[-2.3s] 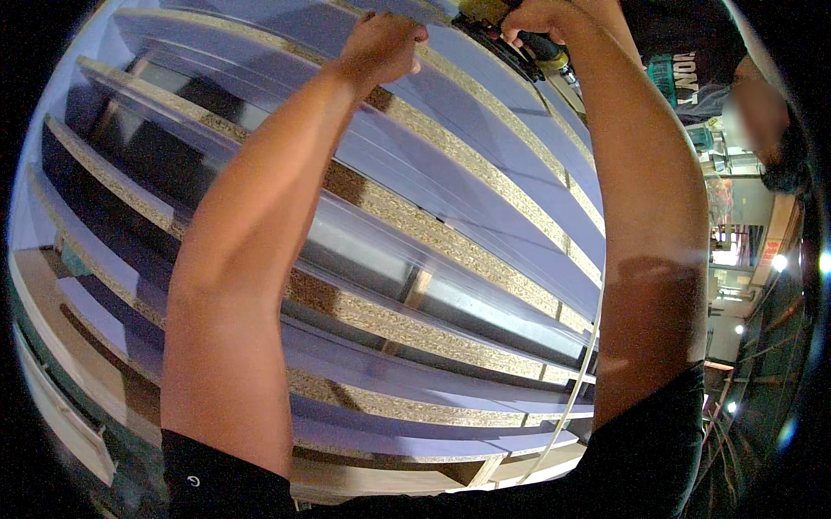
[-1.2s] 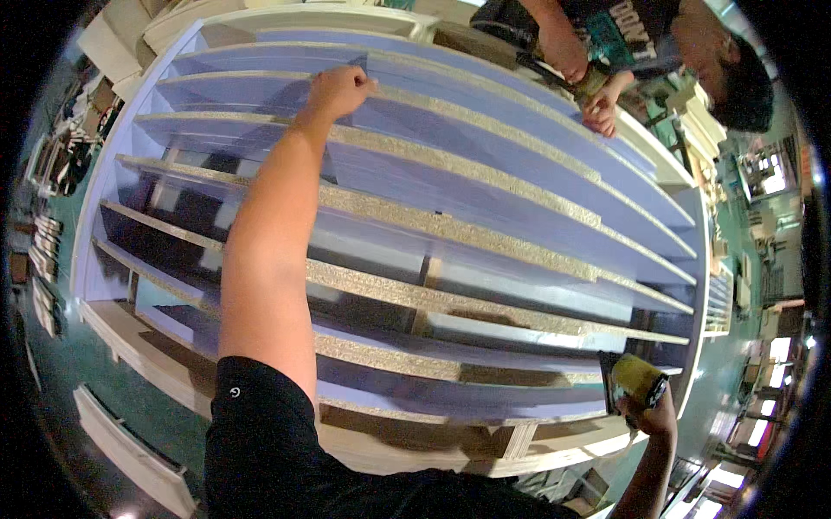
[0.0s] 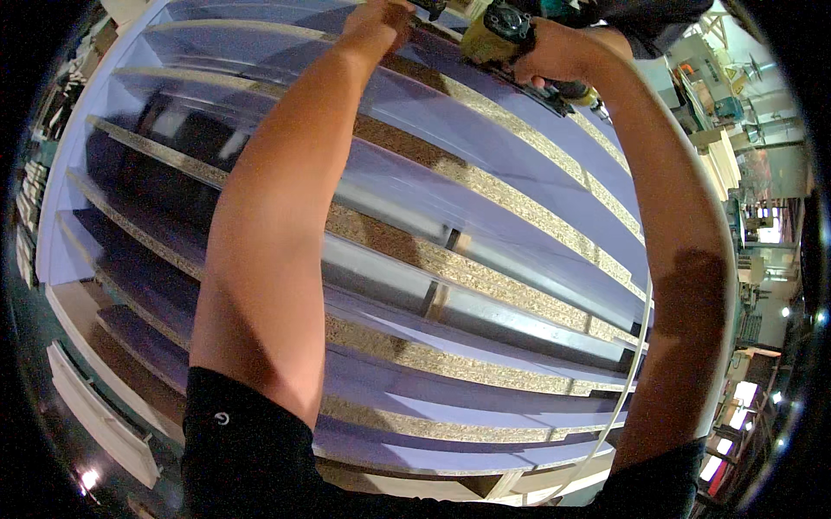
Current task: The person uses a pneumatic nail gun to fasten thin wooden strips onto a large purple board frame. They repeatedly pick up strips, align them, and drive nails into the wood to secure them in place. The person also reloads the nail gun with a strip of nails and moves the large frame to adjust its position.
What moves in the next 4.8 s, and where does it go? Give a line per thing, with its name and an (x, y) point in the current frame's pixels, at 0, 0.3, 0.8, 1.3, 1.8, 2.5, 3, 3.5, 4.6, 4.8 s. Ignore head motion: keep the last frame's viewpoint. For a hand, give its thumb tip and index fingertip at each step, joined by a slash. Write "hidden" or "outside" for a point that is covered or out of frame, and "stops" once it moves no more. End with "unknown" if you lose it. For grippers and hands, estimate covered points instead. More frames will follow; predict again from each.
yellow pneumatic nail gun: (506, 42) (586, 132) (588, 482) outside outside outside stops
left hand: (397, 16)/(394, 12) (394, 25)/(380, 18) (396, 228)/(379, 208) (440, 438)/(456, 418) outside outside outside/(203, 518) (161, 451)/(168, 449) (147, 446)/(151, 447) (123, 455)/(127, 458)
right hand: (511, 73)/(508, 60) (583, 171)/(571, 129) (573, 492)/(583, 466) outside outside outside/(406, 518) (253, 489)/(256, 476) (169, 408)/(176, 404) (89, 371)/(90, 367) (93, 378)/(92, 374)

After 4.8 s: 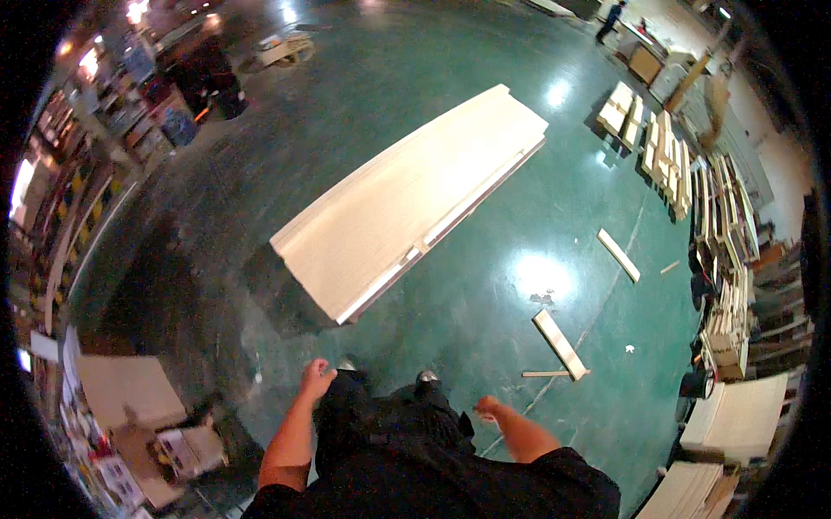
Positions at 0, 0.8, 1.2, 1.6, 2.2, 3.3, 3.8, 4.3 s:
long curved plywood beam: (383, 158) (353, 167) (376, 178) (342, 234) (285, 284) (420, 475) outside hidden
long curved plywood beam: (388, 165) (359, 175) (384, 187) (356, 241) (302, 293) (435, 475) outside hidden
left hand: (333, 372)/(324, 365) (301, 241)/(297, 217) (318, 278)/(310, 250) (312, 363)/(309, 344) (330, 240)/(342, 261) outside outside unknown
right hand: (472, 406)/(476, 408) (297, 373)/(297, 378) (293, 316)/(316, 320) (282, 375)/(292, 375) (200, 450)/(230, 458) outside outside outside

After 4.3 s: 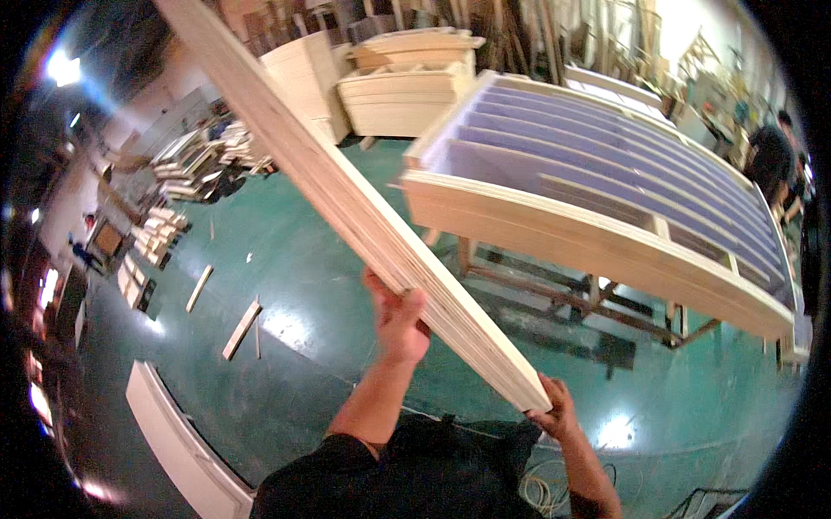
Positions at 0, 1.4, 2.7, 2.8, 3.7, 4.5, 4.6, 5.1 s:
long curved plywood beam: (370, 244) (764, 256) (761, 286) (759, 291) (793, 261) (742, 189) stops
long curved plywood beam: (384, 234) (724, 260) (703, 326) (700, 328) (736, 309) (734, 263) stops
left hand: (415, 297)/(378, 257) (701, 236)/(685, 234) (708, 271)/(713, 240) (708, 284)/(717, 241) (712, 293)/(711, 265) (714, 190)/(721, 174) (708, 180)/(713, 167) (686, 172)/(691, 162)
right hand: (527, 418)/(543, 377) (786, 304)/(787, 303) (774, 314)/(774, 303) (771, 309)/(771, 298) (773, 314)/(775, 296) (785, 292)/(793, 274) (781, 282)/(789, 265) (767, 255)/(773, 245)

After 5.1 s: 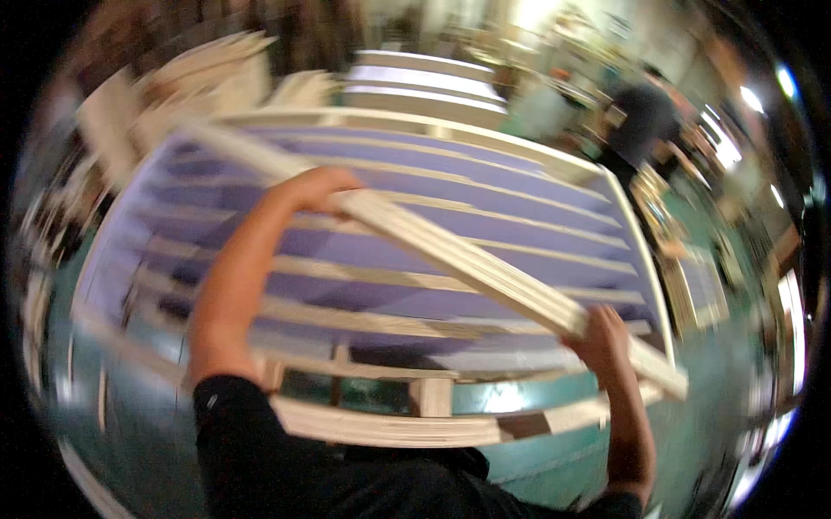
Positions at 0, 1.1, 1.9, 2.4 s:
long curved plywood beam: (435, 244) (474, 139) (531, 178) (531, 178)
long curved plywood beam: (383, 429) (450, 457) (518, 415) (546, 411)
left hand: (337, 221)/(359, 195) (413, 469)/(397, 439) (410, 458)/(398, 418) (336, 445)/(339, 406)
right hand: (558, 338)/(582, 314) (522, 160)/(520, 146) (615, 324)/(627, 305) (660, 363)/(659, 363)

